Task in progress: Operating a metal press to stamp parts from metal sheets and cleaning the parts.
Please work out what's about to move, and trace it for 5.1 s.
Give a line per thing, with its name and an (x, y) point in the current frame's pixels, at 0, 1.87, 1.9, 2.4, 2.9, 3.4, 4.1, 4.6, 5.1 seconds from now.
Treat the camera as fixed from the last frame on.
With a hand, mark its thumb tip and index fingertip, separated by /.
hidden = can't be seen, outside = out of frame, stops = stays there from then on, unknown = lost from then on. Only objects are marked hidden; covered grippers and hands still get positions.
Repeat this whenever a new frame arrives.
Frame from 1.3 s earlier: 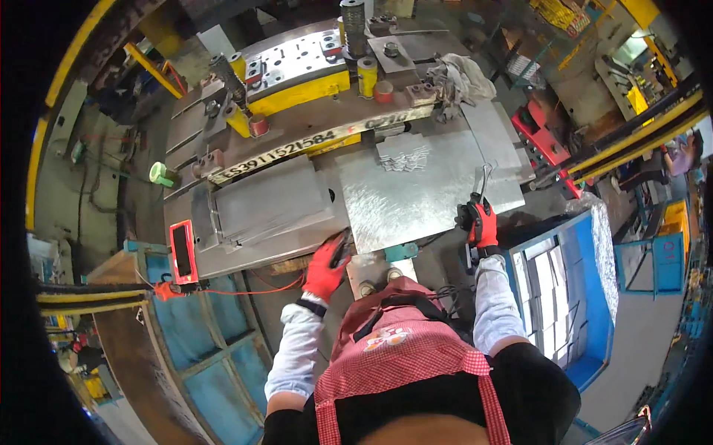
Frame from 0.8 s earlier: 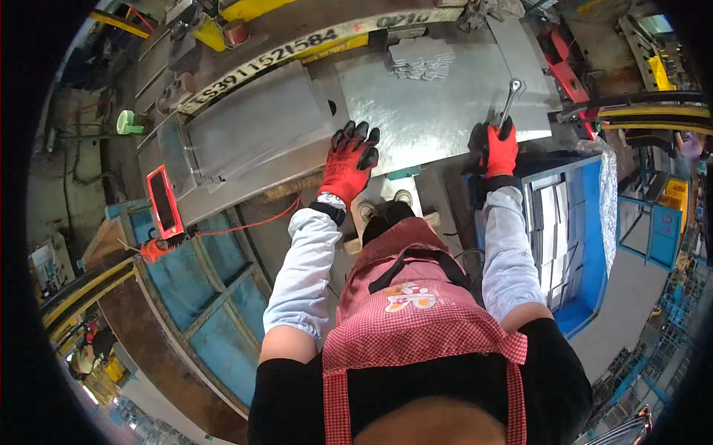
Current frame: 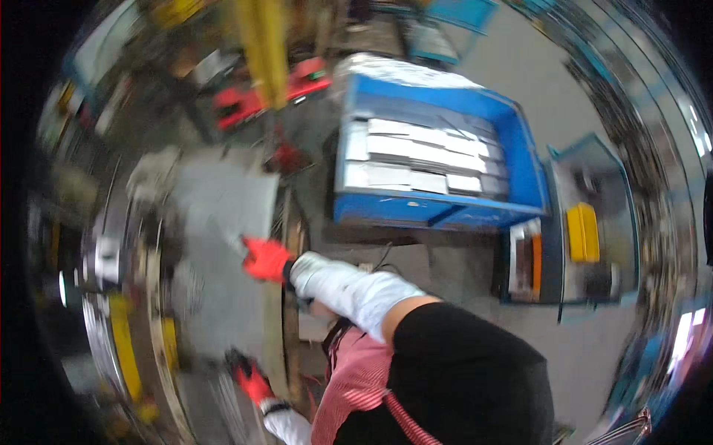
red-handled metal pliers: (237, 246) (233, 234) stops
left hand: (251, 362)/(235, 353) (247, 360)/(238, 351) (243, 359)/(237, 350) (255, 359)/(241, 349) (251, 351)/(237, 342) (259, 355)/(244, 347) (199, 315)/(195, 320) (198, 307)/(191, 312) (201, 312)/(193, 312)
right hand: (252, 261)/(246, 245) (219, 269)/(204, 240) (216, 274)/(200, 245) (214, 285)/(199, 258) (231, 282)/(216, 258) (230, 265)/(219, 243) (186, 274)/(183, 261) (188, 279)/(187, 268) (189, 280)/(188, 271)

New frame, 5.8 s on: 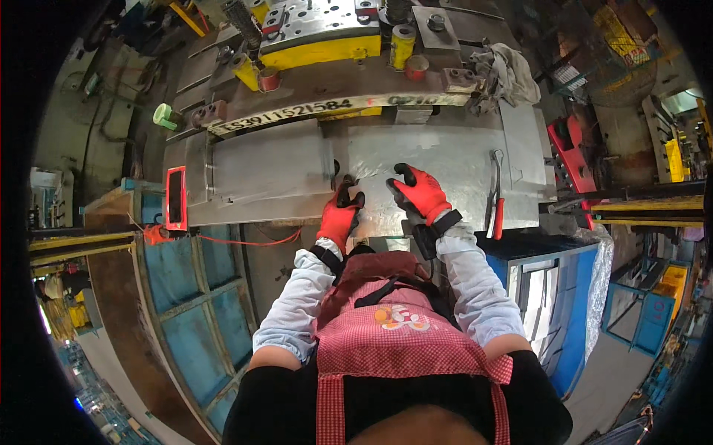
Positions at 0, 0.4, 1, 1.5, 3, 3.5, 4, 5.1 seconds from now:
stack of stamped metal parts: (377, 195) (360, 219) (351, 229) (344, 233) (416, 299) (440, 357) (442, 432) outside
left hand: (362, 196)/(350, 179) (342, 222)/(319, 207) (334, 228)/(352, 222) (323, 228)/(340, 219) (391, 280)/(399, 279) (426, 329)/(432, 326) (451, 407)/(448, 403) outside
right hand: (393, 183)/(400, 170) (373, 208)/(380, 190) (362, 221)/(371, 198) (357, 224)/(365, 205) (398, 304)/(420, 285) (422, 351)/(445, 338) (435, 426)/(450, 415) outside

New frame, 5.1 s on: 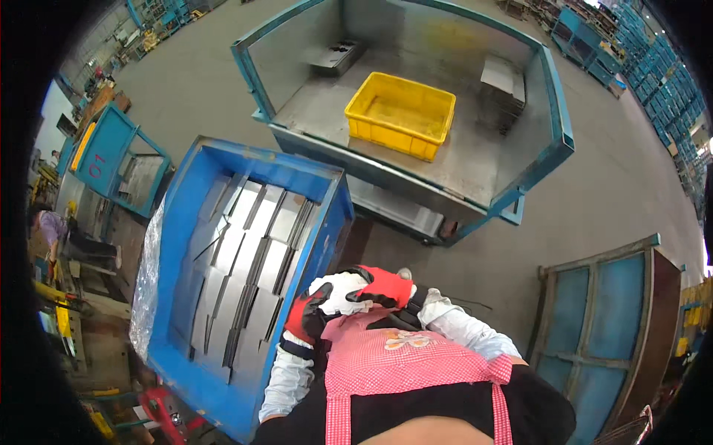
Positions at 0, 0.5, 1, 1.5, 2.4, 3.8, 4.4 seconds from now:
stack of stamped metal parts: (342, 294) (398, 185) (399, 118) (423, 117) (429, 134) (434, 136) (434, 138)
left hand: (341, 302)/(339, 286) (387, 175)/(394, 173) (395, 100)/(400, 106) (401, 91)/(413, 96) (433, 119)/(433, 121) (432, 136)/(431, 131) (434, 134)/(429, 132)
right hand: (356, 298)/(346, 274) (416, 176)/(410, 164) (408, 118)/(405, 115) (428, 115)/(426, 113) (422, 140)/(428, 136) (440, 132)/(436, 132) (455, 124)/(460, 126)

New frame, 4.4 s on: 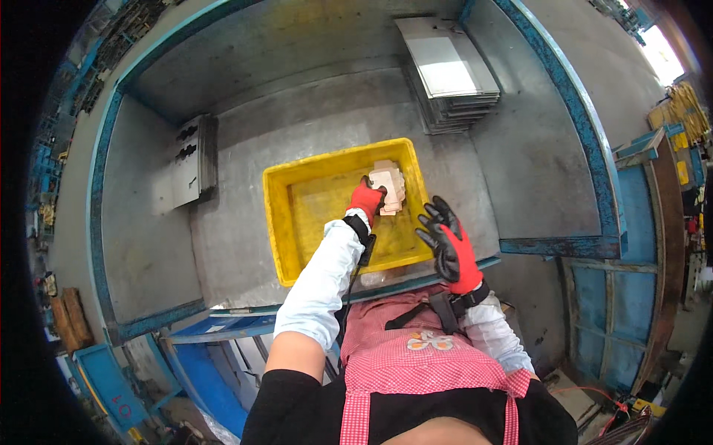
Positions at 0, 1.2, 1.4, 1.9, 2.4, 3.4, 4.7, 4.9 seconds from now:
stack of stamped metal parts: (387, 187) (385, 188) (385, 188) (386, 187) (383, 181) (404, 202) hidden hidden
left hand: (385, 188)/(374, 180) (380, 220)/(375, 167) (386, 216)/(379, 169) (392, 212)/(375, 170) (394, 212)/(374, 168) (418, 177)/(392, 131) (574, 177)/(581, 151) (553, 278)/(567, 265)
right hand: (440, 224)/(437, 202) (487, 209)/(479, 191) (492, 213)/(484, 195) (490, 216)/(481, 200) (475, 216)/(468, 197) (485, 272)/(488, 258) (406, 403)/(401, 400) (395, 399)/(392, 399)

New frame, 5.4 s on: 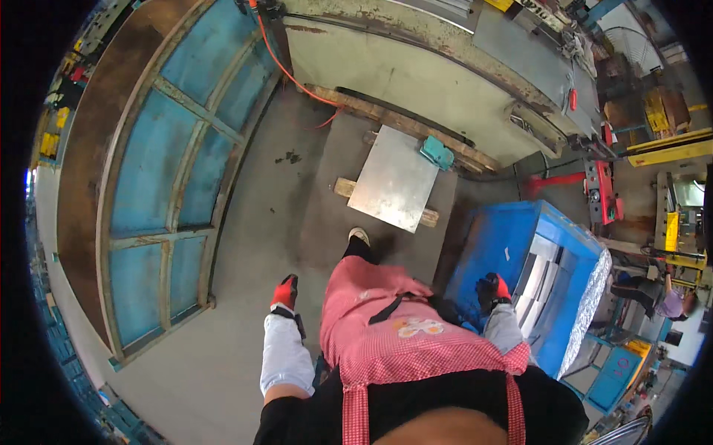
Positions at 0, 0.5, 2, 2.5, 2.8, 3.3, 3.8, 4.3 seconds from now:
red-handled metal pliers: (572, 93) (572, 93) (572, 93) (564, 103) (558, 56) (495, 13) (489, 30) (488, 20)
left hand: (294, 283)/(292, 278) (297, 253)/(298, 249) (342, 120)/(342, 121) (323, 115)/(328, 115) (375, 58)/(374, 56) outside outside outside
right hand: (488, 272)/(485, 278) (499, 249)/(495, 255) (558, 98)/(575, 101) (563, 110)/(563, 118) (562, 69)/(556, 69) (514, 38)/(508, 24) (502, 56)/(490, 50) (504, 46)/(497, 33)

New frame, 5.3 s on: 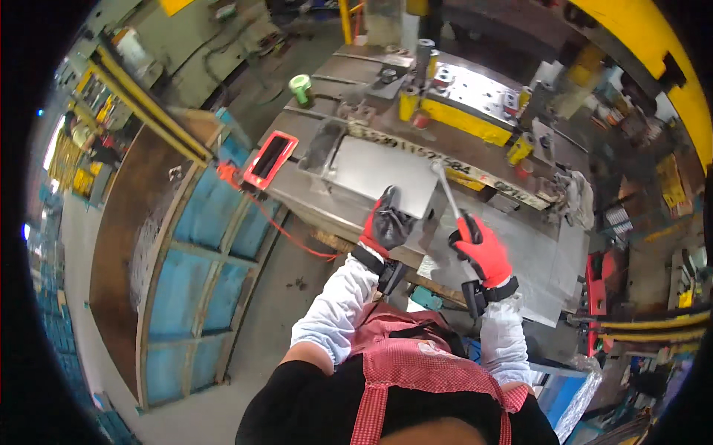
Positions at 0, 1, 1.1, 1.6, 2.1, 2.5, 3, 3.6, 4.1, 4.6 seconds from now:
red-handled metal pliers: (452, 202) (499, 204) (494, 207) (493, 195) (516, 217) (536, 261) stops
rectangular metal sheet: (382, 176) (473, 124) (471, 127) (473, 116) (471, 115) (464, 135) (476, 118) stops
left hand: (387, 197)/(401, 197) (446, 134)/(455, 134) (445, 153)/(449, 144) (449, 146)/(466, 146) (450, 140)/(468, 147) (451, 134)/(464, 138) (453, 135)/(462, 132) stops
right hand: (457, 245)/(464, 218) (493, 243)/(494, 218) (488, 245)/(491, 221) (490, 232)/(483, 221) (500, 249)/(516, 227) (517, 266)/(521, 264) (521, 270)/(528, 264) (516, 268)/(525, 261) stops

